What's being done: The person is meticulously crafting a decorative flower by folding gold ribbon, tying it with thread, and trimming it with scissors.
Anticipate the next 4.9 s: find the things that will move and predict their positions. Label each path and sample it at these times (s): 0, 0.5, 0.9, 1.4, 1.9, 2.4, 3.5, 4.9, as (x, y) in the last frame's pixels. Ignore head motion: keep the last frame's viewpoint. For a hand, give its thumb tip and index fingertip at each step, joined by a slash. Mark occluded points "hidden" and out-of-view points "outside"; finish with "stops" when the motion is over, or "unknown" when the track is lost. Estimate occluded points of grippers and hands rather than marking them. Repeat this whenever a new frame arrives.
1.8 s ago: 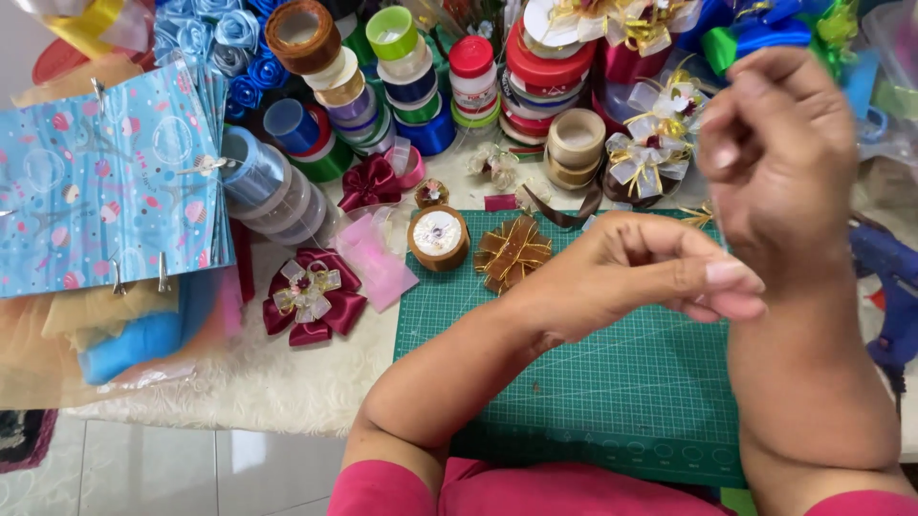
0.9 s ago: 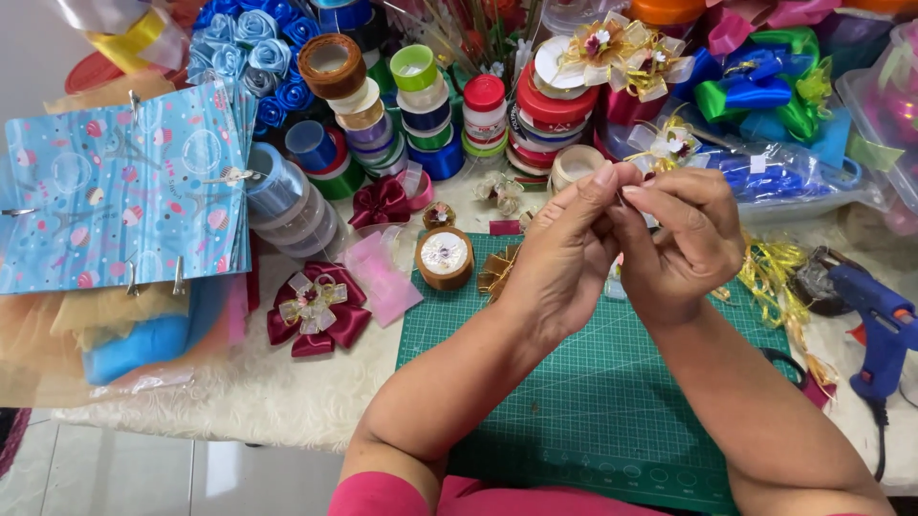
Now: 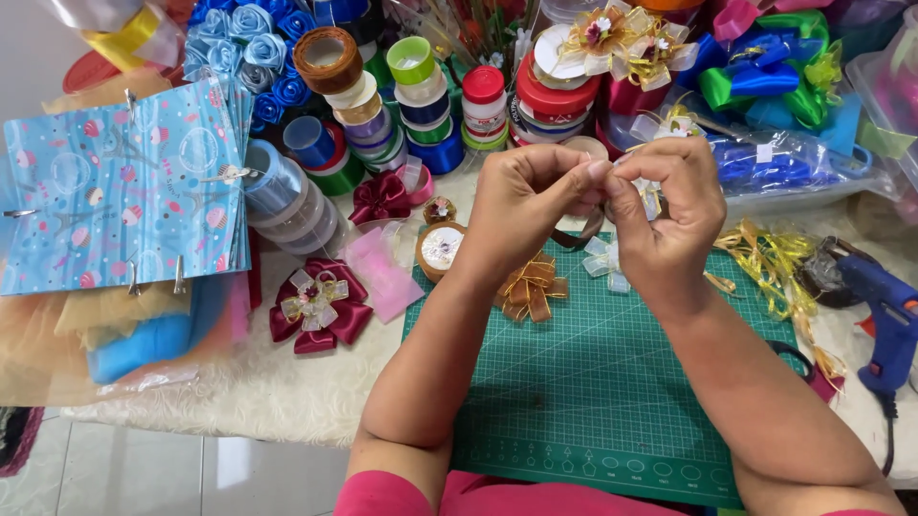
needle with white thread: (610, 168) (605, 181) (627, 202) (644, 214) (643, 207) (635, 202) (615, 202) (619, 218)
left hand: (607, 168)/(604, 171) (605, 188)/(612, 185) (617, 222)/(624, 214) (629, 233)/(640, 221) (638, 224)/(637, 211) (659, 245)/(652, 178) (605, 206)/(613, 195) (545, 214)/(536, 223)
right hand: (610, 167)/(615, 177) (623, 171)/(623, 186) (635, 200)/(640, 201) (652, 213)/(655, 204) (658, 202)/(660, 200) (648, 199)/(642, 203) (623, 216)/(614, 195) unknown

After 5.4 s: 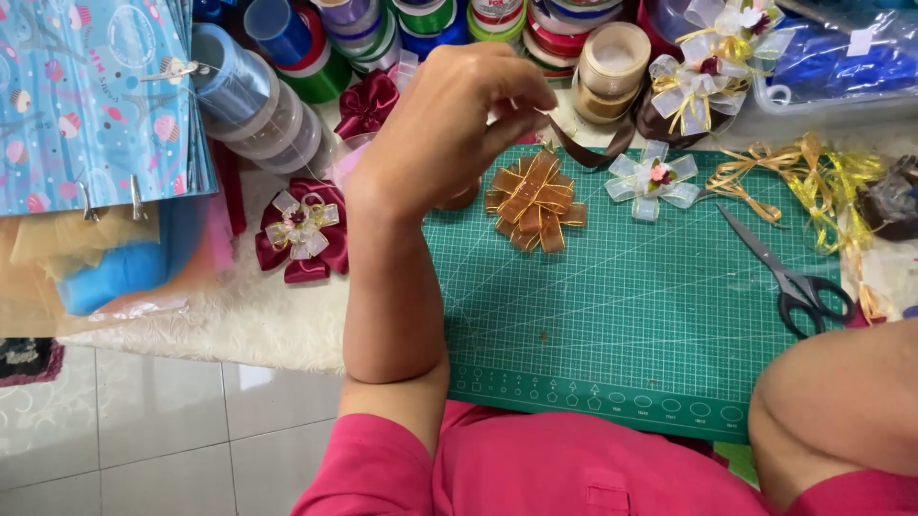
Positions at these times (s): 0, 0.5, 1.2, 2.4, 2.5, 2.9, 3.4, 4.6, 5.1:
gold-brown ribbon spool: hidden hidden hidden hidden hidden (590, 209) (585, 260) (619, 266) (616, 274)
small gold flower ornament: (436, 125) (436, 125) (436, 125) (436, 125) (436, 125) (436, 125) (436, 125) (503, 104) (525, 166)
needle with white thread: (567, 115) (353, 97) (395, 94) hidden hidden hidden hidden hidden hidden
left hand: (546, 119)/(546, 114) (334, 102)/(339, 69) (391, 124)/(385, 84) outside outside (570, 205)/(583, 185) (586, 273)/(594, 292) (501, 116)/(489, 108) (526, 185)/(497, 174)

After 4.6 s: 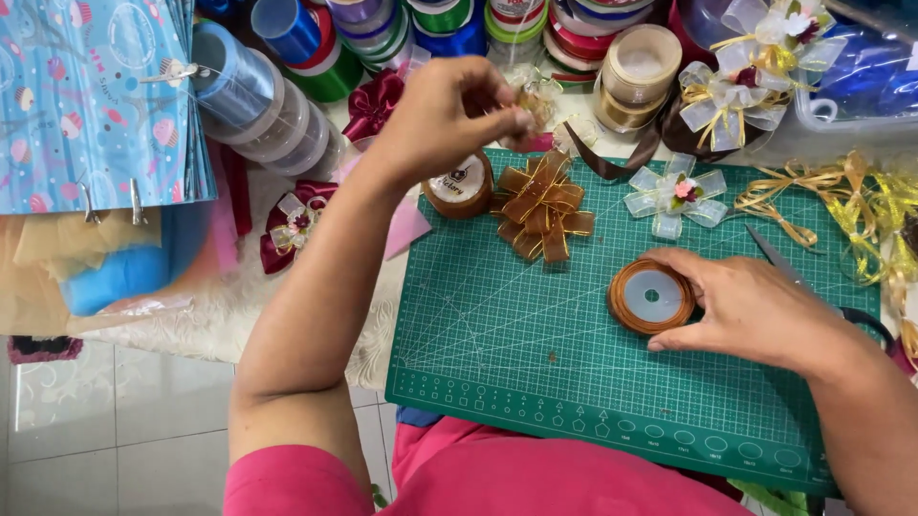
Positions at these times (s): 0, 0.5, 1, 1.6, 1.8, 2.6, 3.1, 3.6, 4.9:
gold-brown ribbon spool: (651, 297) (648, 307) (648, 307) (648, 307) (648, 307) (648, 307) (648, 307) (650, 284) (620, 295)
small gold flower ornament: (528, 109) (548, 174) (539, 204) (537, 198) (539, 196) (535, 182) stops
left hand: (525, 122)/(512, 113) (549, 194)/(517, 182) (536, 191)/(519, 182) (516, 175)/(503, 143) (446, 70)/(414, 60) (495, 145)/(501, 88) (580, 304)/(596, 243) (623, 323)/(604, 273) (574, 286)/(582, 273)
right hand: (652, 352)/(643, 260) (652, 365)/(645, 249) (559, 234)/(546, 183) (552, 227)/(548, 188) (548, 228)/(540, 180) (552, 224)/(548, 157) (676, 334)/(642, 233) (635, 331)/(647, 256) (624, 343)/(615, 268)

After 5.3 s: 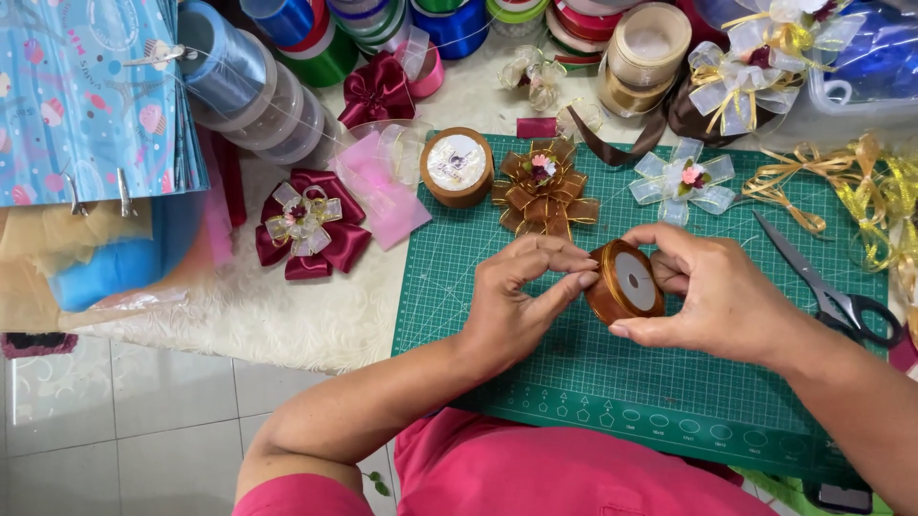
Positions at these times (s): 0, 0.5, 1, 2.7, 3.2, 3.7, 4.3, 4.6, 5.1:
gold-brown ribbon spool: (625, 282) (626, 293) (596, 307) (636, 322) (636, 309) (619, 279) stops
sheer gold ribbon strip: hidden hidden (566, 267) (815, 242) (855, 293) (876, 174) (828, 167) (752, 179) (619, 5)
left hand: (593, 277)/(589, 271) (580, 272)/(583, 276) (551, 256)/(554, 266) (639, 353)/(664, 330) (669, 349)/(664, 303) (641, 301)/(627, 292) (797, 279)/(794, 294) (710, 71)/(801, 139) (651, 37)/(633, 20)
right hand: (618, 337)/(618, 246) (630, 344)/(612, 261) (631, 354)/(580, 269) outside unknown

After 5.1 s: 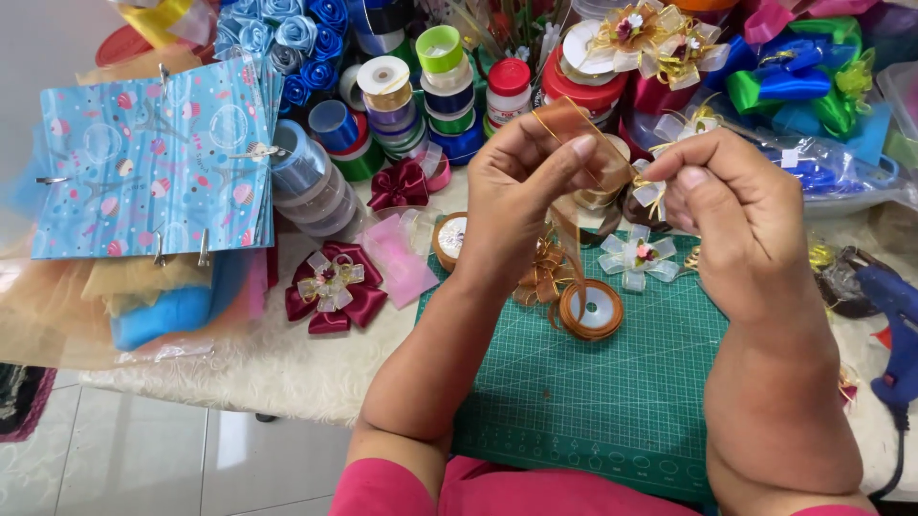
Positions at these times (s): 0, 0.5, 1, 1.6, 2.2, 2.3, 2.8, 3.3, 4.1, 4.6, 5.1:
sheer gold ribbon strip: (571, 132) (511, 100) (533, 110) (549, 121) (546, 118) (549, 120) (552, 122) (560, 126) (552, 125) (557, 129) (571, 136)
left hand: (589, 147)/(579, 140) (539, 132)/(517, 81) (557, 139)/(538, 83) (579, 162)/(556, 95) (576, 154)/(554, 91) (577, 156)/(557, 94) (580, 159)/(560, 101) (586, 160)/(568, 103) (581, 155)/(565, 105) (577, 151)/(580, 119) (591, 159)/(588, 144)
right hand: (686, 168)/(652, 173) (600, 186)/(597, 135) (598, 188)/(593, 161) (597, 187)/(588, 160) (594, 188)/(587, 169) (593, 188)/(587, 170) (596, 188)/(591, 172) (600, 180)/(597, 168) (599, 182)/(592, 163) (600, 181)/(599, 170) (604, 173)/(597, 147)

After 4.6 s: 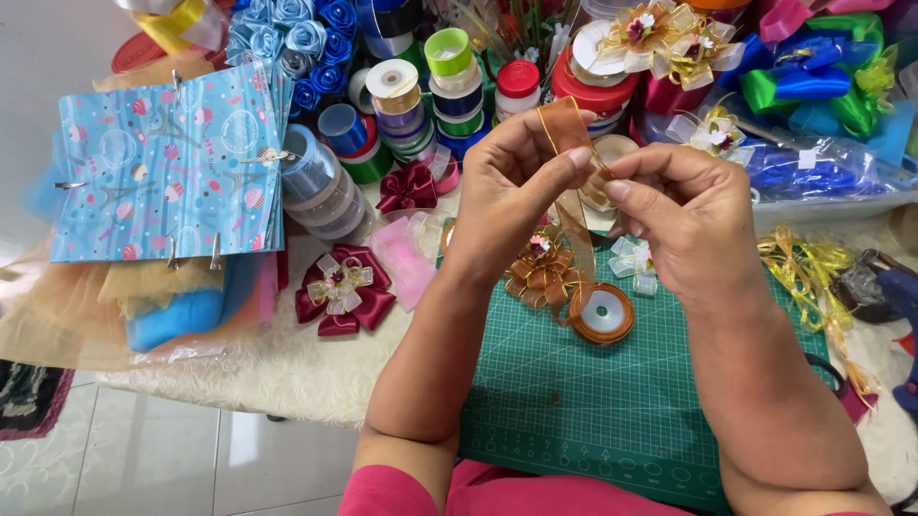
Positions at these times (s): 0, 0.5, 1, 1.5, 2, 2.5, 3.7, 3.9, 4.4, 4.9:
sheer gold ribbon strip: (567, 132) (580, 139) (562, 133) (567, 135) (571, 138) (568, 139) (579, 139) (574, 139) (580, 139) (595, 146)
left hand: (586, 155)/(589, 122) (600, 163)/(598, 147) (583, 143)/(579, 141) (589, 150)/(580, 141) (585, 161)/(582, 149) (587, 164)/(579, 133) (598, 165)/(591, 145) (588, 163)/(585, 135) (593, 156)/(596, 142) (607, 164)/(612, 149)
right hand: (610, 185)/(609, 173) (614, 176)/(607, 150) (609, 184)/(604, 167) (616, 179)/(615, 170) (610, 180)/(609, 168) (609, 184)/(607, 171) (614, 179)/(615, 162) (611, 179)/(611, 165) (617, 178)/(617, 162) (633, 167)/(637, 155)

